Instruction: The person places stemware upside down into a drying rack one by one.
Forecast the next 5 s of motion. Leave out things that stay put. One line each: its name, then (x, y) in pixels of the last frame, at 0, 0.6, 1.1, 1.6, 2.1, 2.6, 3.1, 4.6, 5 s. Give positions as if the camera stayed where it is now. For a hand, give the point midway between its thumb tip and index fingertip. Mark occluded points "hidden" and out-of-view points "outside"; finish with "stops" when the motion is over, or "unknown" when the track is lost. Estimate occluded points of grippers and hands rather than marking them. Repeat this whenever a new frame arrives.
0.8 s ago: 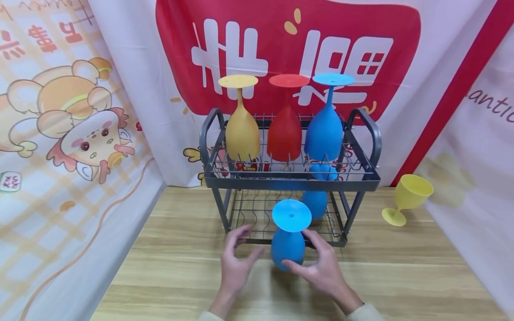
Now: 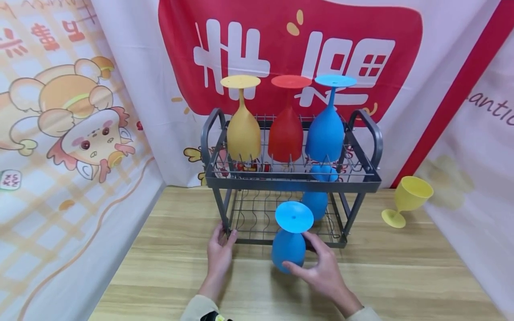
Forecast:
blue plastic goblet: (289, 243) (289, 229) (286, 211) (284, 206) (284, 202) stops
right hand: (286, 244) (287, 230) (285, 210) (282, 205) (282, 201) (282, 200) (284, 204) (376, 225) (407, 211)

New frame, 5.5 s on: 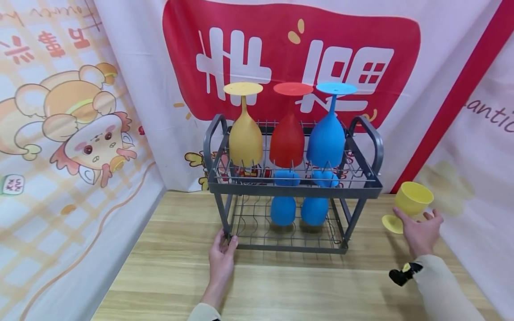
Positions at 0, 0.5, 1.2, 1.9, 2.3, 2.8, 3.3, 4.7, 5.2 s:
yellow plastic goblet: (409, 203) (409, 204) (409, 203) (406, 212) (394, 220) (380, 230) (348, 237) (298, 243) (297, 242)
left hand: (228, 230) (228, 230) (228, 230) (227, 230) (228, 231) (228, 230) (227, 231) (226, 231) (244, 231)
right hand: (412, 208) (410, 204) (410, 199) (403, 208) (390, 216) (376, 228) (343, 234) (284, 244) (284, 244)

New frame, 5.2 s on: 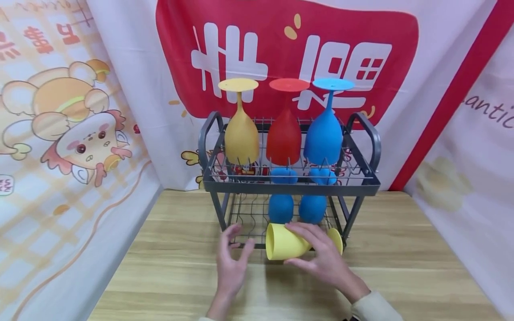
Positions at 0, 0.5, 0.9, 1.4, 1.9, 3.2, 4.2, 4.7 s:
yellow plastic goblet: (294, 242) (288, 244) (278, 232) (283, 235) (281, 240) (265, 228) (251, 206) hidden
left hand: (241, 230) (269, 232) (254, 225) (264, 239) (276, 248) (223, 228) (223, 228) unknown
right hand: (281, 243) (276, 246) (281, 254) (287, 243) (279, 246) (262, 227) (248, 208) unknown

